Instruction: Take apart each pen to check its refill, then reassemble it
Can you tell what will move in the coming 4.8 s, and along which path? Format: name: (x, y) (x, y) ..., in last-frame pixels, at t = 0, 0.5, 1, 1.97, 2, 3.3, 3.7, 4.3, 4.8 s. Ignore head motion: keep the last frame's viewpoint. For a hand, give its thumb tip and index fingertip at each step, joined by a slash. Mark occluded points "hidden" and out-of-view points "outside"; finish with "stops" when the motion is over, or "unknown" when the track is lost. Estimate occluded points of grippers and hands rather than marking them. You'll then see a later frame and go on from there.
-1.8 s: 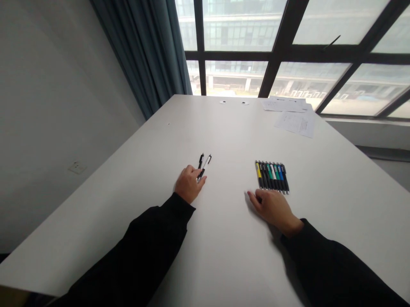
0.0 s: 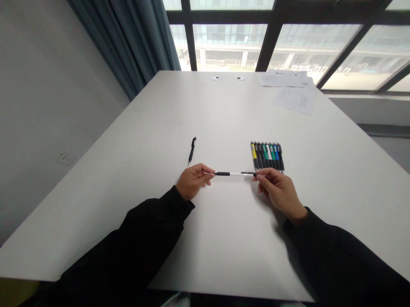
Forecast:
white pen with black grip: (235, 174) (236, 175) (236, 177) (236, 178) (236, 178) (247, 192) (250, 201) (218, 190) (214, 203)
left hand: (216, 174)/(214, 174) (216, 173)/(214, 178) (215, 172)/(214, 182) (215, 172)/(214, 184) (215, 172)/(214, 184) (242, 209)/(241, 207) (253, 221)/(255, 222) (239, 196)/(232, 190) (236, 198)/(227, 209)
right hand: (257, 175)/(256, 175) (258, 174)/(260, 183) (259, 174)/(262, 189) (259, 174)/(263, 192) (259, 174)/(263, 192) (260, 168)/(259, 177) (250, 167)/(247, 183) (242, 186)/(244, 204) (239, 196)/(245, 209)

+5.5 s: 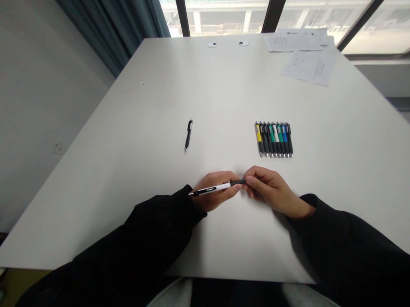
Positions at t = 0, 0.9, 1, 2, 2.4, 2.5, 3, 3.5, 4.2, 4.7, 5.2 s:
white pen with black grip: (218, 188) (212, 183) (212, 181) (208, 172) (207, 167) (207, 167) (212, 171) (202, 165) stops
silver cone pen tip: hidden (243, 182) (243, 181) (245, 182) (245, 178) (245, 177) (246, 173) stops
left hand: (240, 187)/(239, 189) (239, 180)/(237, 196) (238, 178)/(240, 194) (233, 172)/(237, 182) (231, 167)/(234, 177) (231, 168)/(235, 177) (237, 171)/(239, 185) (229, 167)/(229, 173) stops
right hand: (246, 178)/(246, 186) (243, 187)/(244, 181) (245, 183)/(244, 184) (249, 189)/(243, 182) (246, 181)/(253, 185) (245, 178)/(251, 182) (246, 187)/(242, 181) (252, 181)/(251, 181) (250, 179)/(251, 178) stops

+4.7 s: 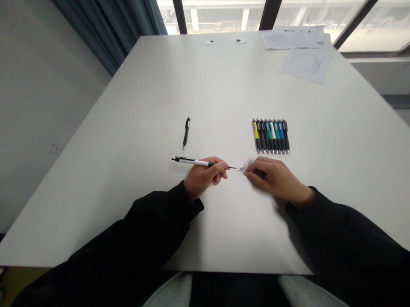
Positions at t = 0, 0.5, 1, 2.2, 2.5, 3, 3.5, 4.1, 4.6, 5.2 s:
white pen with black grip: (199, 162) (199, 162) (200, 163) (194, 158) (195, 158) (214, 170) (230, 169) (240, 173) stops
thin black ink refill: (232, 168) (232, 168) (233, 168) (240, 172) stops
left hand: (225, 163)/(227, 169) (225, 163)/(227, 169) (228, 164)/(229, 171) (219, 151)/(220, 161) (219, 152)/(220, 162) (235, 170)/(241, 181) (229, 172)/(225, 167) (222, 172)/(225, 169) (221, 171)/(224, 166) (221, 172)/(223, 166)
right hand: (247, 174)/(247, 174) (247, 174)/(248, 174) (250, 174)/(250, 171) (256, 179)/(259, 180) (256, 177)/(258, 178) (251, 186)/(249, 175) (257, 183)/(255, 177) (262, 181)/(262, 180) (262, 180)/(262, 178) (262, 180)/(261, 177)

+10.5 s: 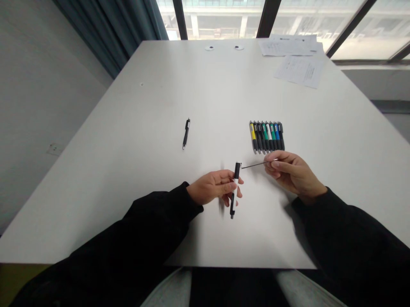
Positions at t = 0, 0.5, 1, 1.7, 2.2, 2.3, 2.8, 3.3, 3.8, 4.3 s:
white pen with black grip: (235, 188) (237, 199) (237, 198) (236, 194) (236, 192) (236, 192) (236, 194) (235, 197) stops
small pen spring: (241, 168) (241, 168) (241, 168) hidden hidden hidden (246, 167) (250, 167) (250, 169) hidden
thin black ink refill: (256, 165) (258, 151) (254, 156) hidden hidden hidden hidden hidden hidden hidden
left hand: (240, 187)/(240, 184) (244, 198)/(240, 197) (244, 199)/(239, 198) (243, 194)/(238, 194) (243, 193)/(238, 191) (242, 192)/(238, 191) (242, 195)/(237, 193) (243, 199)/(237, 197) stops
right hand: (270, 163)/(269, 161) (262, 135)/(261, 141) (262, 141)/(261, 143) (244, 166)/(241, 168) (243, 174)/(239, 171) (243, 172)/(244, 169) (247, 165)/(249, 168) (253, 165)/(252, 163) (253, 169)/(250, 168) (248, 177)/(242, 175)

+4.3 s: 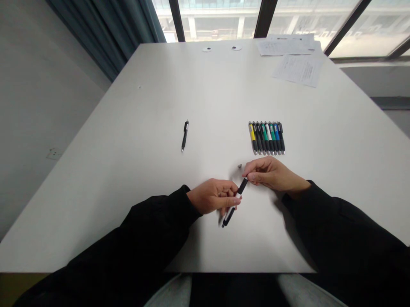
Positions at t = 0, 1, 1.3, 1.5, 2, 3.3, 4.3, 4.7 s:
white pen with black grip: (235, 201) (236, 200) (235, 201) (234, 203) (234, 203) (235, 200) (223, 169) (238, 176)
silver cone pen tip: (240, 166) (248, 168) (247, 174) hidden hidden hidden hidden hidden
left hand: (244, 203)/(239, 201) (243, 200)/(238, 199) (244, 202)/(237, 200) (244, 203)/(237, 202) (244, 203)/(237, 202) (245, 201)/(236, 201) (228, 168)/(222, 168) (239, 185)/(234, 182)
right hand: (248, 179)/(242, 177) (249, 170)/(246, 162) (247, 177)/(243, 170) (244, 179)/(248, 181) (245, 174)/(250, 184) (245, 176)/(240, 171) (237, 191)/(236, 182) (252, 156)/(251, 152)

